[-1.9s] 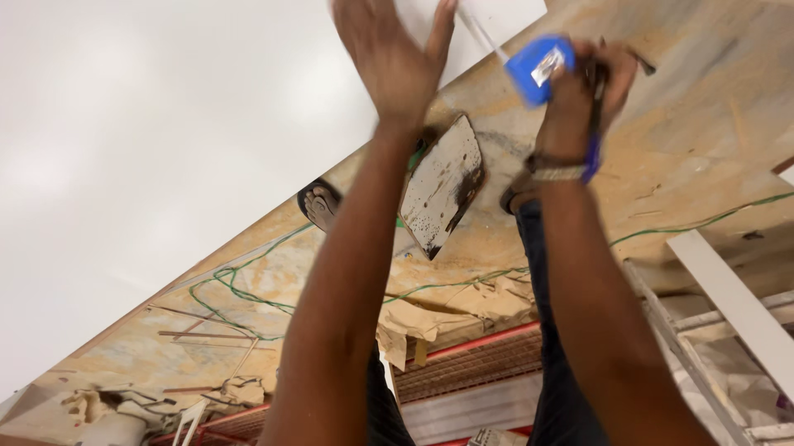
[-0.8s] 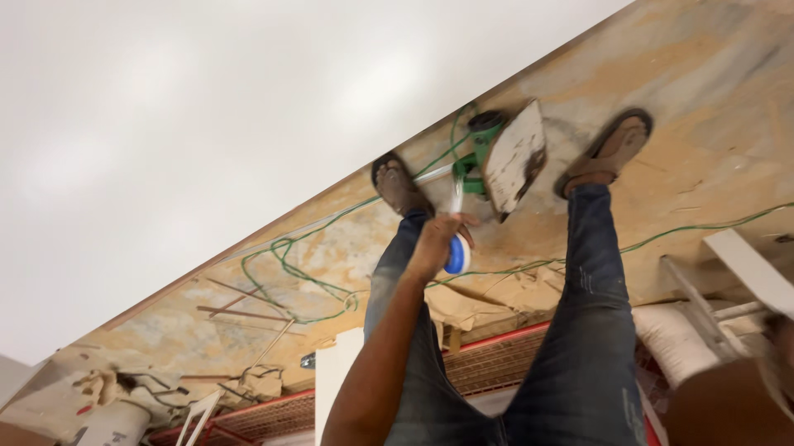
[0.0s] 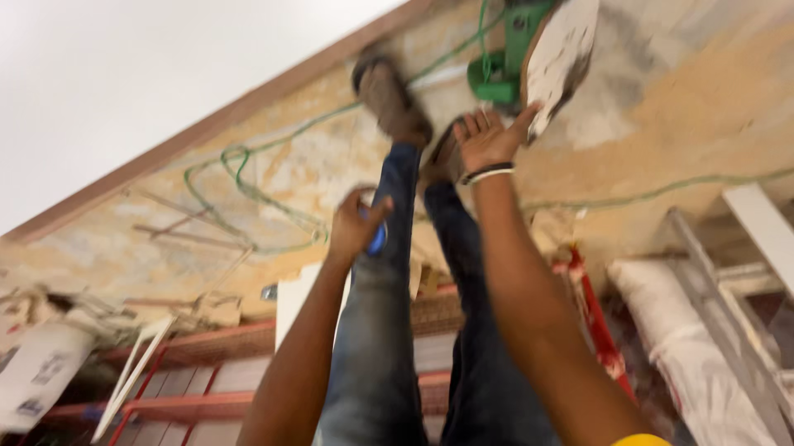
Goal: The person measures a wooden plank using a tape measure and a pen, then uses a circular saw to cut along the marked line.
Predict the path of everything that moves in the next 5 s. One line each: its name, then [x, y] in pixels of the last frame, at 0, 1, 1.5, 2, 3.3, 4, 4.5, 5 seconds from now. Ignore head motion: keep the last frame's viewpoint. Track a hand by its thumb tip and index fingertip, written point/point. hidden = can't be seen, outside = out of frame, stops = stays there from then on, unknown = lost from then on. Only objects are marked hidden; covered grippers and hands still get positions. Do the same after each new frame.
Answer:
blue tape measure: [375, 237] [174, 429] outside outside outside outside outside outside
green circular saw with wooden base: [536, 56] [397, 362] [34, 428] outside [34, 326] [76, 295] [76, 295] hidden
long brown wooden plank: [236, 118] [236, 118] [236, 118] [236, 118] [236, 118] [236, 118] [5, 246] outside
left hand: [390, 202]/[372, 187] [165, 418]/[161, 392] outside outside outside outside outside outside
right hand: [539, 108]/[488, 105] [401, 424]/[402, 398] outside outside [43, 342]/[43, 330] [50, 294]/[61, 292] outside outside

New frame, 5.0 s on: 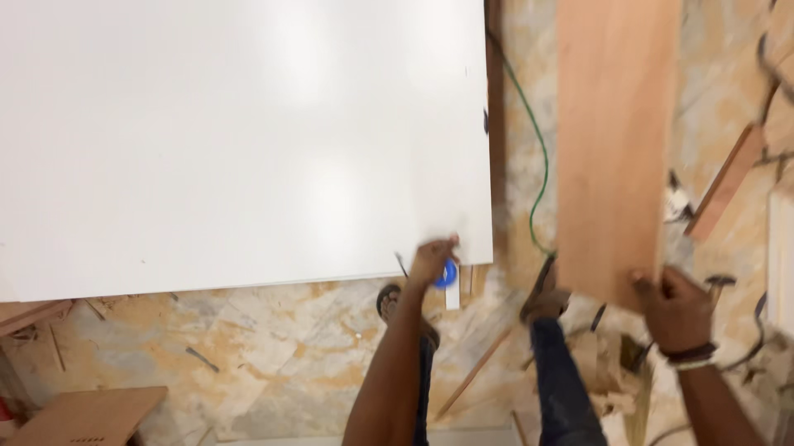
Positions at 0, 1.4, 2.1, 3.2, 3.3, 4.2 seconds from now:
blue tape measure: [444, 273] [397, 263] [401, 237] stops
black pen: [402, 265] hidden [378, 263] stops
long brown wooden plank: [617, 149] [429, 239] [439, 244] [442, 235] [442, 234] [443, 216]
left hand: [452, 241]/[454, 253] [382, 240]/[374, 238] [440, 251]/[399, 233] [448, 256]/[404, 232] stops
right hand: [631, 276]/[640, 283] [468, 274]/[472, 267] [468, 266]/[473, 261] [475, 266]/[479, 261] [475, 265]/[479, 260] [471, 262]/[480, 268]

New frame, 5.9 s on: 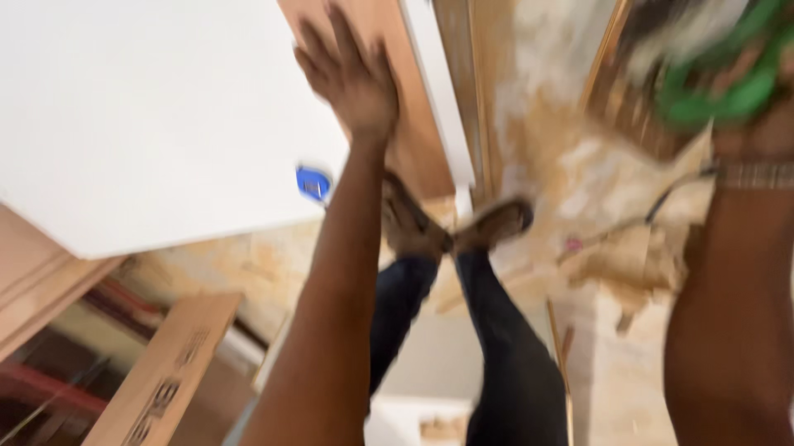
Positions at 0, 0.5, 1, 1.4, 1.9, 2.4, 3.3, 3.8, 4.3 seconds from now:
green circular saw with wooden base: [695, 68] [549, 161] [525, 185] [523, 184] [521, 164] [513, 113] [493, 19] outside outside
right hand: outside [592, 236]/[555, 216] [533, 259]/[513, 235] [532, 255]/[512, 232] [531, 238]/[510, 216] [527, 189]/[503, 171] [524, 68]/[495, 71] outside outside

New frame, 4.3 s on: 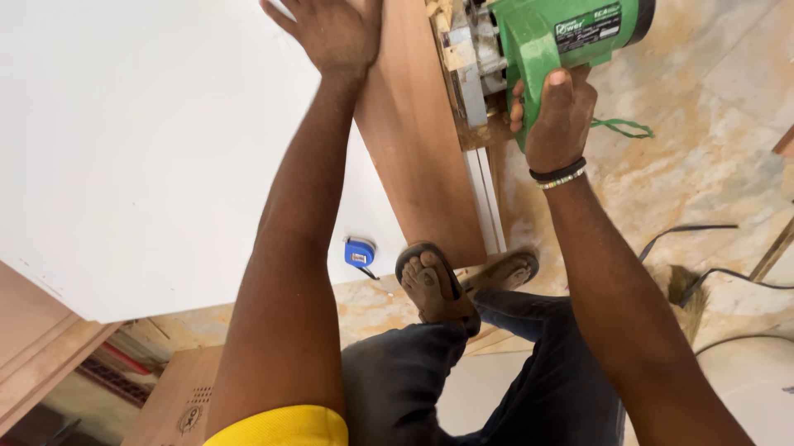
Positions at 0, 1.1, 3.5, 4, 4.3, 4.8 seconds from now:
green circular saw with wooden base: [527, 43] outside hidden outside outside outside
right hand: [565, 75]/[528, 85] outside unknown

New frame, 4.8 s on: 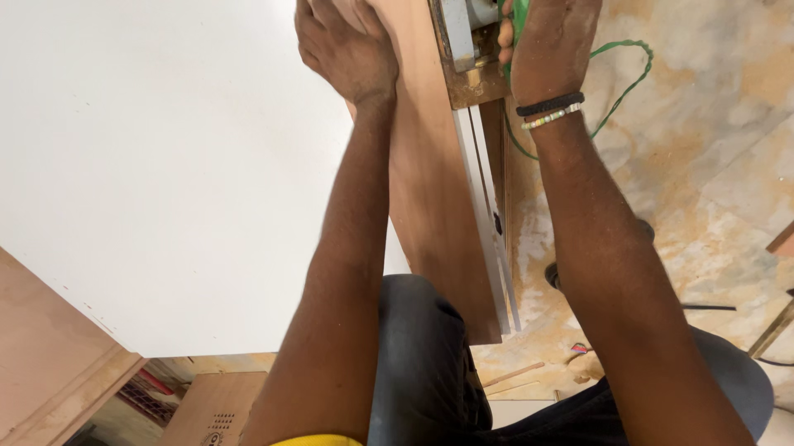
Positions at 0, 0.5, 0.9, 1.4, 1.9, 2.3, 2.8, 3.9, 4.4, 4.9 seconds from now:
green circular saw with wooden base: [484, 35] outside outside outside outside outside outside hidden hidden hidden
right hand: outside/[519, 3] outside outside outside outside outside outside unknown

